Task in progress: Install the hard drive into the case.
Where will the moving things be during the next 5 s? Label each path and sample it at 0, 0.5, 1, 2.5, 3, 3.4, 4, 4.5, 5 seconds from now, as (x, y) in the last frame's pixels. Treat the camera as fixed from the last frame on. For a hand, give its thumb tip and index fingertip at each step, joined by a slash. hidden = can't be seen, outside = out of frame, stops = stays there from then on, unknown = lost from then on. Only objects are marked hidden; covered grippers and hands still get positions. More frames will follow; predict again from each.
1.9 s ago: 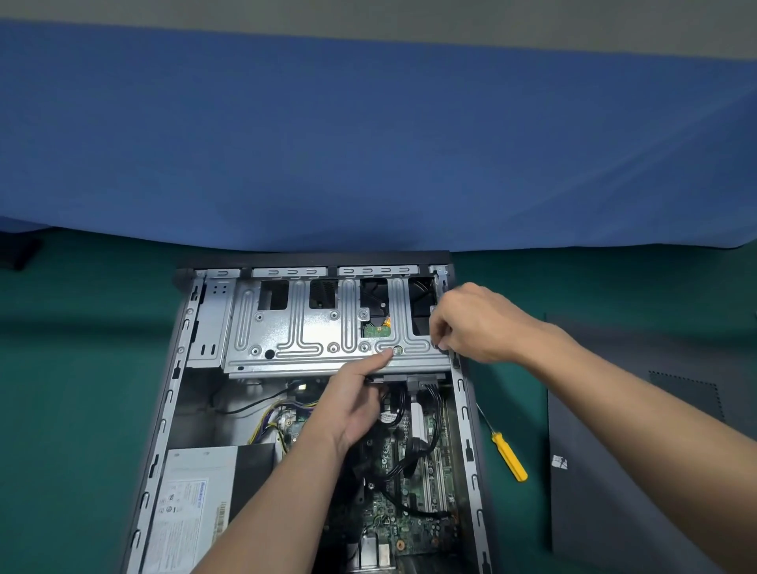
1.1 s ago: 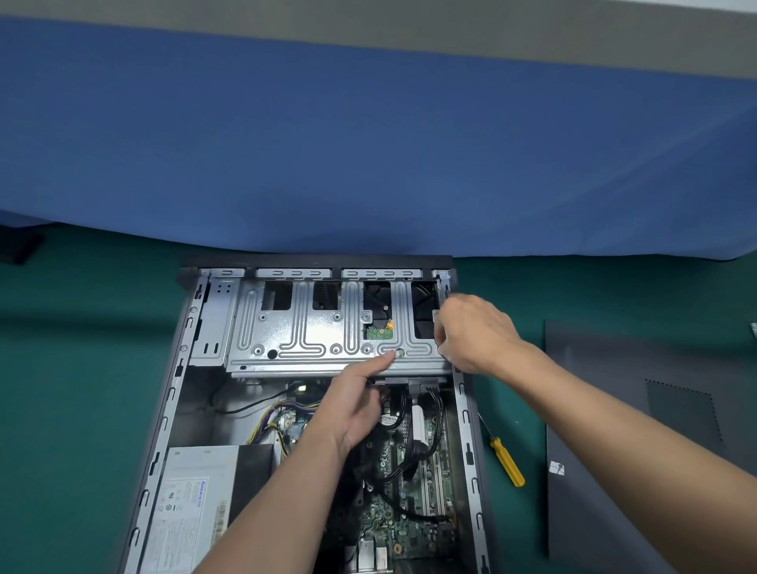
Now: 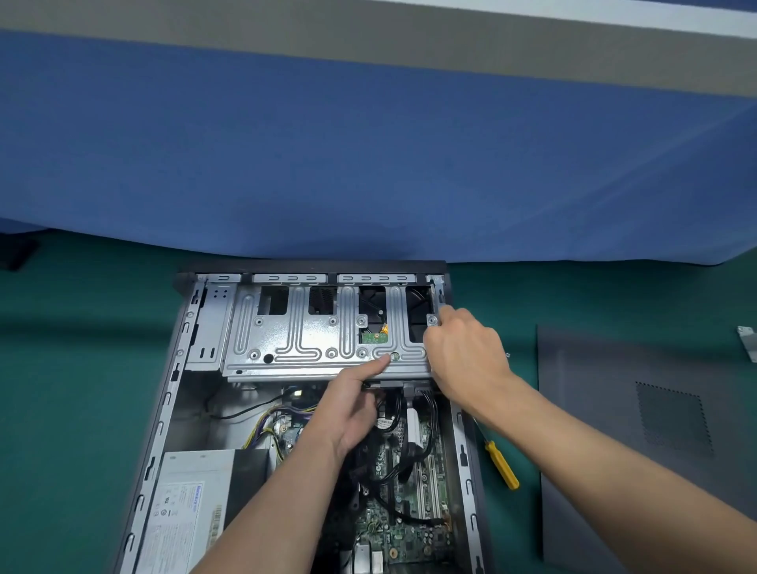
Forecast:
yellow-handled screwdriver: (496, 454) (496, 454) (507, 397) (480, 341) (477, 338) (453, 342) (456, 322) (448, 331) (454, 320)
right hand: (449, 353)/(439, 344) (486, 403)/(502, 406) (501, 398)/(510, 403) (472, 336)/(468, 337) (473, 332)/(468, 336) (444, 313)/(473, 316) (446, 314)/(469, 301) (439, 295)/(476, 309) (447, 306)/(471, 296)

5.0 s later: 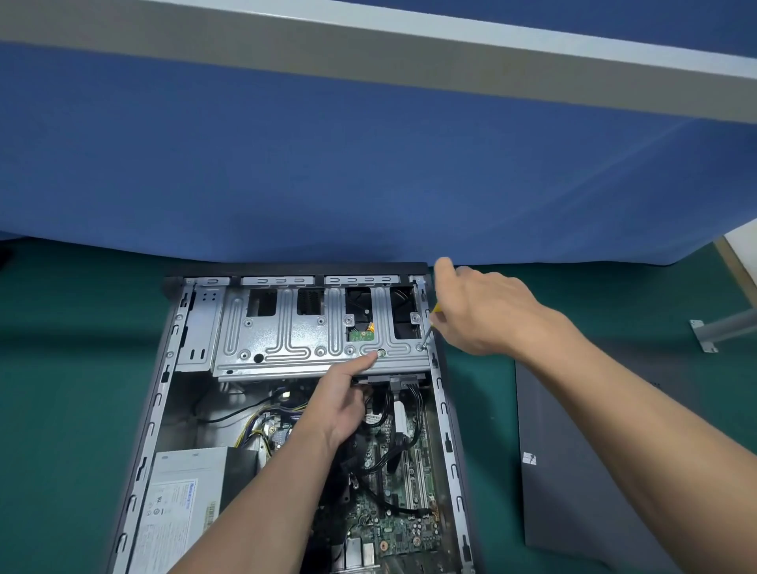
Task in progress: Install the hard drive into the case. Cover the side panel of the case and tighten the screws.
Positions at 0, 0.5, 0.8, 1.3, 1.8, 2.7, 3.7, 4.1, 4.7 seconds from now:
yellow-handled screwdriver: (436, 312) (434, 320) (438, 317) (436, 320) (425, 333) (429, 341) (490, 485) stops
dark gray vented side panel: (603, 456) (603, 456) (603, 456) (603, 456) (603, 456) (603, 456) (603, 456) outside outside
left hand: (381, 353)/(375, 352) (380, 351)/(372, 350) (383, 354)/(379, 354) (380, 351)/(376, 351) (382, 351)/(378, 349) (386, 355)/(378, 350) (475, 454)/(468, 404) (480, 454)/(476, 432) (497, 461)/(497, 427)
right hand: (430, 301)/(451, 291) (430, 290)/(460, 302) (437, 296)/(455, 296) (433, 291)/(461, 297) (431, 301)/(445, 306) (447, 319)/(450, 322) (524, 479)/(522, 480) (562, 521)/(557, 512) (608, 480)/(612, 470)

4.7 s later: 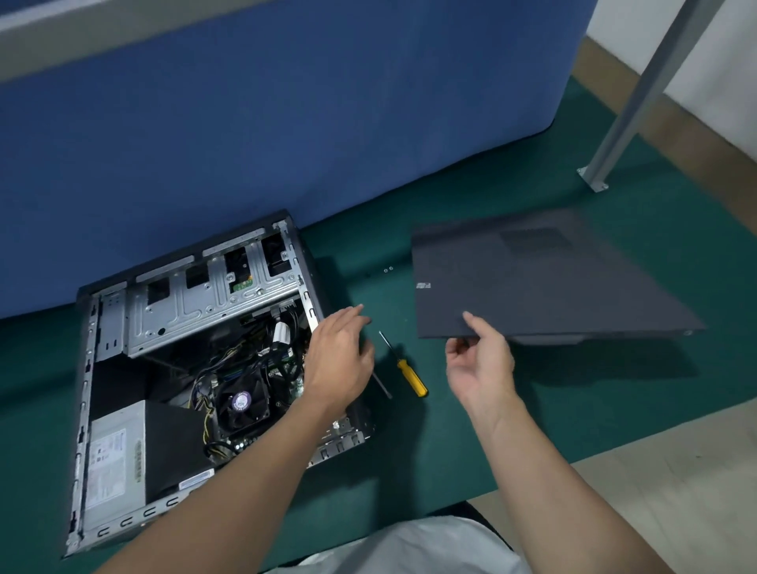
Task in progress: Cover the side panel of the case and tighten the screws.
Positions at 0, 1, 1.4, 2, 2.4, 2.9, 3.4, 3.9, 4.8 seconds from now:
dark gray vented side panel: (532, 276) (192, 399) (197, 407) (221, 384) (211, 384) (231, 372) (234, 375) (233, 372) (215, 366)
left hand: (367, 337)/(366, 312) (55, 532)/(46, 500) (59, 525)/(62, 515) (103, 488)/(69, 459) (104, 468)/(76, 438) (136, 409)/(99, 386) (135, 400)/(93, 381) (136, 395)/(94, 373) (114, 456)/(85, 439)
right hand: (458, 316)/(466, 309) (217, 509)/(210, 475) (235, 504)/(238, 467) (265, 481)/(271, 480) (234, 487)/(253, 548) (244, 361)/(266, 312) (248, 354)/(280, 301) (249, 348)/(278, 297) (286, 395)/(326, 344)

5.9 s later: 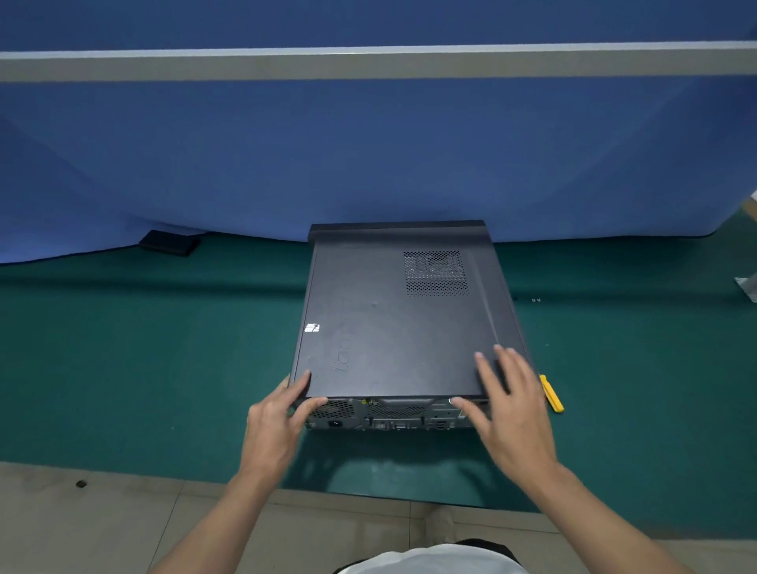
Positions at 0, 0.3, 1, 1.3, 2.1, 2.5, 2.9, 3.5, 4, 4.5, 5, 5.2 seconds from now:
small silver screw: (539, 299) (539, 299) (539, 299) (539, 299) (539, 299) (539, 299) (539, 299) (538, 296) (534, 321) (527, 355) (519, 402) (519, 399)
left hand: (324, 402)/(306, 373) (311, 408)/(306, 384) (310, 391)/(304, 385) (354, 399)/(345, 367) (406, 382)/(398, 351) (502, 325)/(484, 296) (508, 277)/(486, 247) (503, 284)/(485, 247) (508, 325)/(490, 293) (479, 394)/(479, 360) (494, 387)/(491, 390) (497, 406)/(510, 415)
right hand: (458, 392)/(482, 356) (397, 407)/(404, 373) (416, 399)/(432, 358) (447, 401)/(472, 362) (492, 395)/(492, 357) (543, 331)/(537, 339) (550, 303)/(544, 305) (542, 294)/(542, 298) (531, 317)/(535, 317) (533, 391)/(532, 387) (522, 403)/(522, 400) (525, 400)/(525, 398)

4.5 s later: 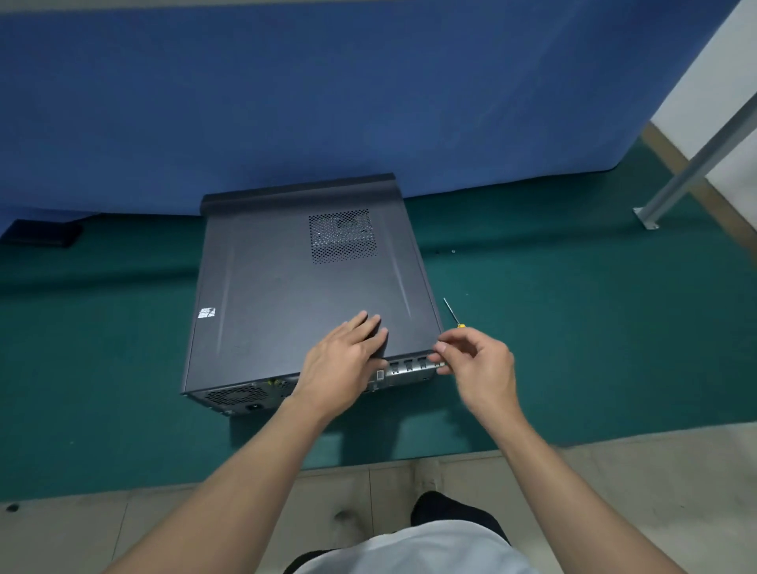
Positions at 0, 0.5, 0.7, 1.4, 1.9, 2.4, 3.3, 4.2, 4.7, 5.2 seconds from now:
yellow-handled screwdriver: (461, 327) (461, 327) (461, 327) (461, 327) (465, 331) (475, 363) (452, 410) stops
small silver screw: (441, 308) (427, 358) (427, 355) (431, 353) hidden hidden (431, 353) stops
left hand: (387, 356)/(387, 321) (397, 349)/(397, 352) (407, 365)/(419, 372) (430, 353)/(437, 359) (429, 351)/(435, 358) (426, 351)/(434, 359) (431, 355)/(436, 361) (434, 355)/(443, 362) (442, 362)/(445, 363) (441, 363)/(446, 363)
right hand: (439, 345)/(435, 342) (431, 358)/(430, 355) (433, 355)/(432, 353) (434, 356)/(452, 360) (457, 352)/(462, 354) (481, 373)/(478, 371) (439, 398)/(435, 418) (446, 397)/(444, 404) (447, 394)/(438, 406) (443, 389)/(439, 408)

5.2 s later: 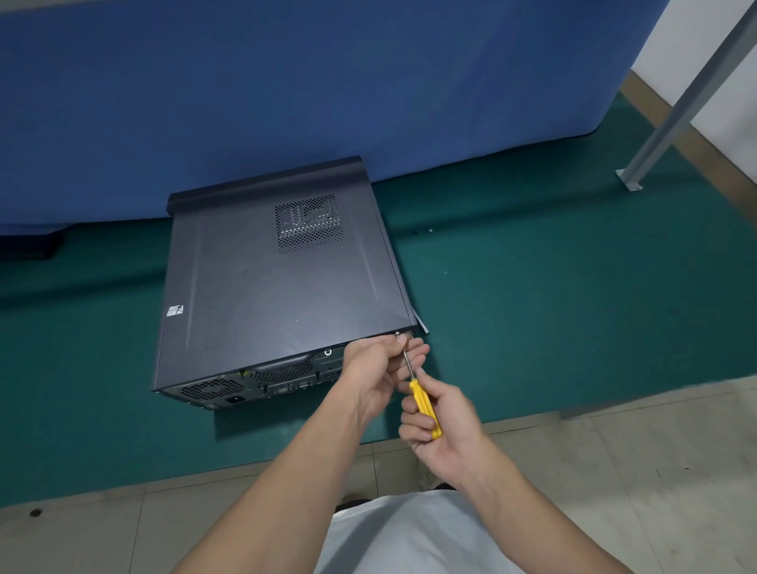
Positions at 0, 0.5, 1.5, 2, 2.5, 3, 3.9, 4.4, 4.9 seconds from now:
yellow-handled screwdriver: (419, 392) (420, 401) (420, 382) (414, 378) (416, 377) (409, 377) (412, 372) (411, 375) (419, 389)
left hand: (408, 342)/(413, 342) (407, 342)/(409, 343) (414, 340)/(410, 341) (415, 338)/(413, 341) (392, 319)/(413, 338) (409, 345)/(413, 342) (383, 320)/(411, 339) (382, 320)/(409, 340) (409, 345)/(413, 342)
right hand: (408, 368)/(404, 386) (401, 370)/(403, 391) (408, 378)/(405, 401) (413, 379)/(406, 403) (414, 368)/(414, 392) (407, 365)/(408, 395) (408, 365)/(413, 394) (406, 373)/(396, 395) (418, 362)/(414, 391)

